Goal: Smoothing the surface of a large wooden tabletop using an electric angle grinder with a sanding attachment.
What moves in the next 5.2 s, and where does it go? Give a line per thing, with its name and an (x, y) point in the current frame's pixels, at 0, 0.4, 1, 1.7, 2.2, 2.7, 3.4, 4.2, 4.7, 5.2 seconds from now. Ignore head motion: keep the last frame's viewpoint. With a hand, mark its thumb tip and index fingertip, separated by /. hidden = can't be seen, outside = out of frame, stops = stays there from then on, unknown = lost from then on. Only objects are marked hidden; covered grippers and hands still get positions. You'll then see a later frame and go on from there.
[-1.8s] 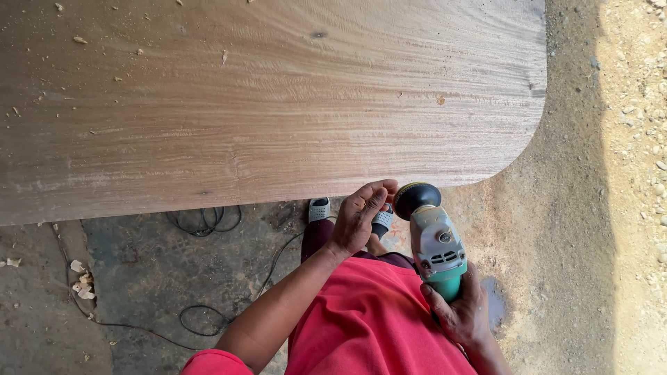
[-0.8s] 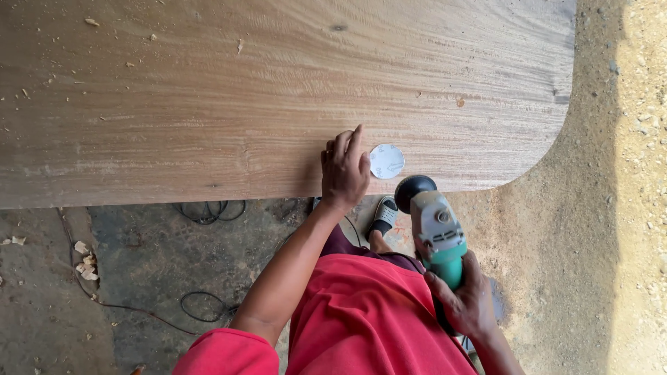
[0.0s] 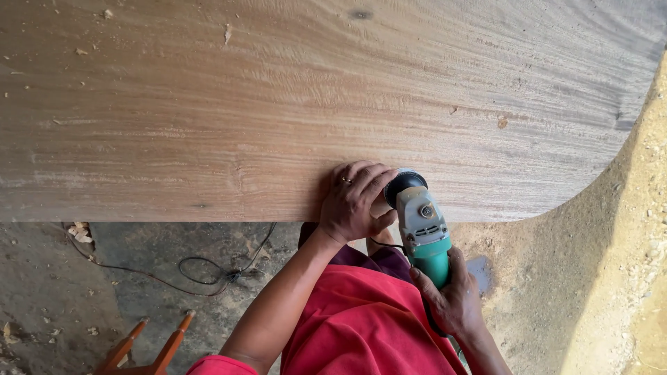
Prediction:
green and silver angle grinder: (426, 242) (425, 243) (423, 239) (439, 257) (412, 267) (452, 247) (487, 251) (406, 248) (453, 262) (520, 268)
left hand: (403, 214)/(395, 172) (398, 211)/(393, 173) (396, 209)/(392, 170) (393, 193)/(412, 185) (400, 200)/(412, 192) (441, 246)/(462, 235) (509, 278)/(501, 262) (417, 265)/(418, 257) (468, 283)/(468, 277) (541, 292)/(535, 285)
right hand: (415, 272)/(436, 253) (416, 271)/(437, 244) (410, 267)/(431, 237) (421, 283)/(435, 255) (407, 295)/(440, 255) (449, 279)/(434, 254) (476, 265)/(478, 256) (403, 276)/(414, 253) (443, 286)/(460, 260) (506, 287)/(516, 273)

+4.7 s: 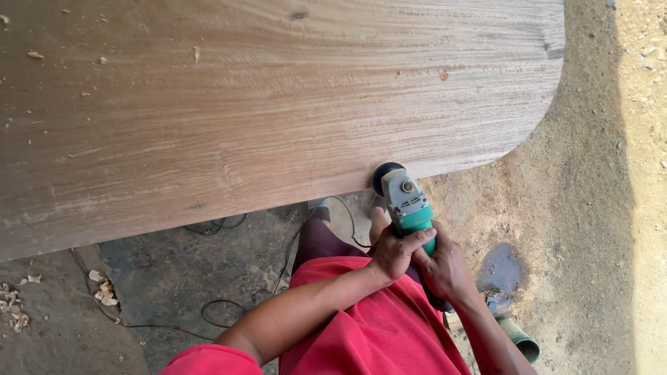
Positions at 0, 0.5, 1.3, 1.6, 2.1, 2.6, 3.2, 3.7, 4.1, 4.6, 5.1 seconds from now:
green and silver angle grinder: (414, 219) (484, 212) (463, 206) (412, 212) (321, 231) (373, 224) (368, 219) (416, 211) (460, 215) (373, 231) (407, 225)
left hand: (428, 233)/(432, 230) (502, 225)/(500, 223) (479, 221)/(474, 220) (427, 227)/(426, 224) (334, 240)/(341, 234) (387, 239)/(387, 237) (383, 229)/(385, 229) (431, 222)/(432, 221) (472, 233)/(469, 229) (387, 242)/(391, 241) (423, 238)/(425, 238)
right hand: (409, 243)/(423, 217) (477, 235)/(487, 220) (455, 226)/(462, 220) (408, 236)/(417, 221) (318, 256)/(330, 231) (371, 246)/(381, 226) (367, 244)/(379, 221) (414, 236)/(426, 212) (451, 236)/(461, 232) (374, 255)/(385, 234) (405, 250)/(417, 225)

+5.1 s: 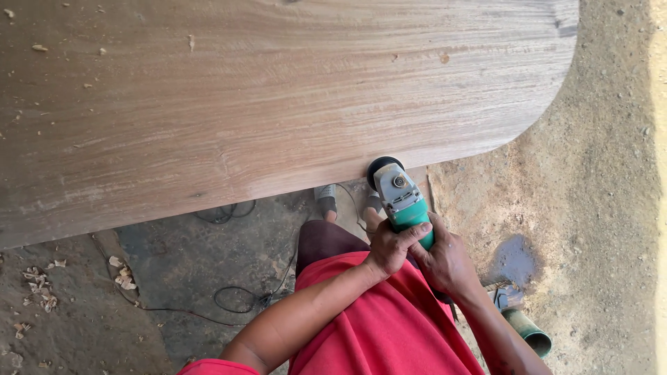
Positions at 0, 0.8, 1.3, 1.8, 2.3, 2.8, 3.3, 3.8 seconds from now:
green and silver angle grinder: (409, 214) (506, 180) (423, 204) (329, 229) (247, 246) (323, 230) (302, 221) (361, 211)
left hand: (425, 227)/(427, 227) (524, 195)/(511, 201) (438, 219)/(439, 217) (337, 244)/(342, 242) (260, 251)/(266, 237) (327, 247)/(336, 245) (314, 228)/(322, 229) (377, 223)/(377, 224)
right hand: (406, 239)/(419, 214) (499, 197)/(503, 198) (418, 227)/(429, 213) (326, 255)/(342, 233) (249, 272)/(261, 237) (324, 253)/(337, 238) (296, 245)/(313, 216) (354, 236)/(371, 215)

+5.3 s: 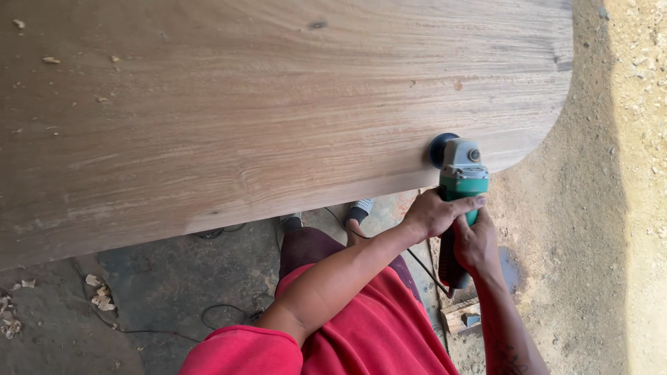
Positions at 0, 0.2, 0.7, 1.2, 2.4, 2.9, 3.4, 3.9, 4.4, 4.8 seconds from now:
green and silver angle grinder: (464, 191) (416, 190) (320, 206) (302, 216) (306, 198) (291, 197) (352, 205) (287, 209) (330, 195) (393, 191)
left hand: (479, 203)/(470, 204) (428, 201)/(426, 201) (327, 217)/(335, 219) (313, 225)/(322, 230) (310, 208)/(318, 212) (294, 208)/(306, 210) (357, 219)/(364, 221) (294, 220)/(304, 223) (341, 204)/(345, 210) (407, 202)/(403, 209)
right hand: (458, 207)/(458, 204) (410, 208)/(415, 207) (315, 229)/(329, 219) (300, 242)/(315, 225) (304, 220)/(319, 211) (291, 220)/(305, 213) (348, 225)/(358, 222) (284, 233)/(301, 222) (326, 218)/(342, 206) (389, 214)/(401, 204)

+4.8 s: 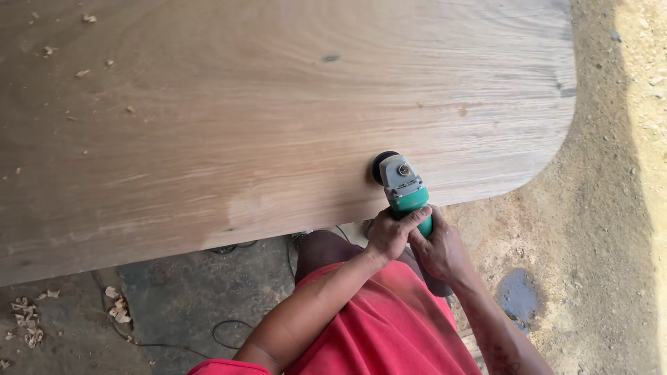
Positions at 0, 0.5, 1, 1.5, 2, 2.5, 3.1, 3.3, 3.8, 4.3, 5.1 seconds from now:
green and silver angle grinder: (411, 200) (500, 204) (555, 190) (488, 191) (400, 203) (320, 215) (324, 213) (353, 211) (432, 211) (523, 210) (447, 202)
left hand: (425, 211)/(421, 218) (521, 217)/(513, 218) (578, 203)/(550, 210) (507, 204)/(489, 215) (413, 216)/(411, 219) (328, 225)/(335, 232) (337, 221)/(344, 229) (366, 221)/(369, 230) (450, 224)/(445, 233) (545, 224)/(525, 231) (463, 216)/(452, 222)
right hand: (407, 224)/(418, 213) (490, 226)/(498, 224) (549, 198)/(543, 206) (482, 208)/(482, 209) (394, 224)/(405, 223) (317, 240)/(333, 226) (321, 239)/(336, 220) (350, 236)/(365, 219) (428, 235)/(440, 219) (515, 229)/(520, 227) (440, 220)/(446, 217)

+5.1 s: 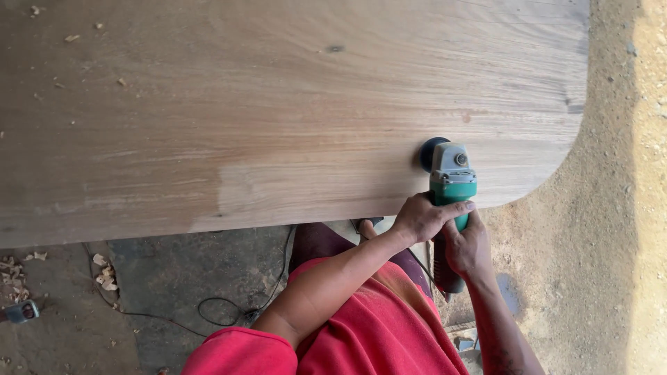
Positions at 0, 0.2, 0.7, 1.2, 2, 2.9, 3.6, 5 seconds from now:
green and silver angle grinder: (453, 194) (408, 189) (306, 191) (344, 203) (284, 176) (499, 193) (557, 196) (302, 174)
left hand: (469, 207)/(455, 215) (421, 201)/(416, 205) (315, 199)/(321, 205) (352, 214)/(357, 218) (295, 183)/(302, 198) (516, 207)/(494, 218) (574, 212)/(536, 219) (315, 184)/(318, 203)
right hand: (444, 211)/(449, 210) (402, 208)/(410, 209) (303, 213)/(318, 203) (344, 226)/(357, 219) (285, 202)/(301, 185) (487, 212)/(494, 210) (550, 204)/(539, 209) (301, 197)/(317, 186)

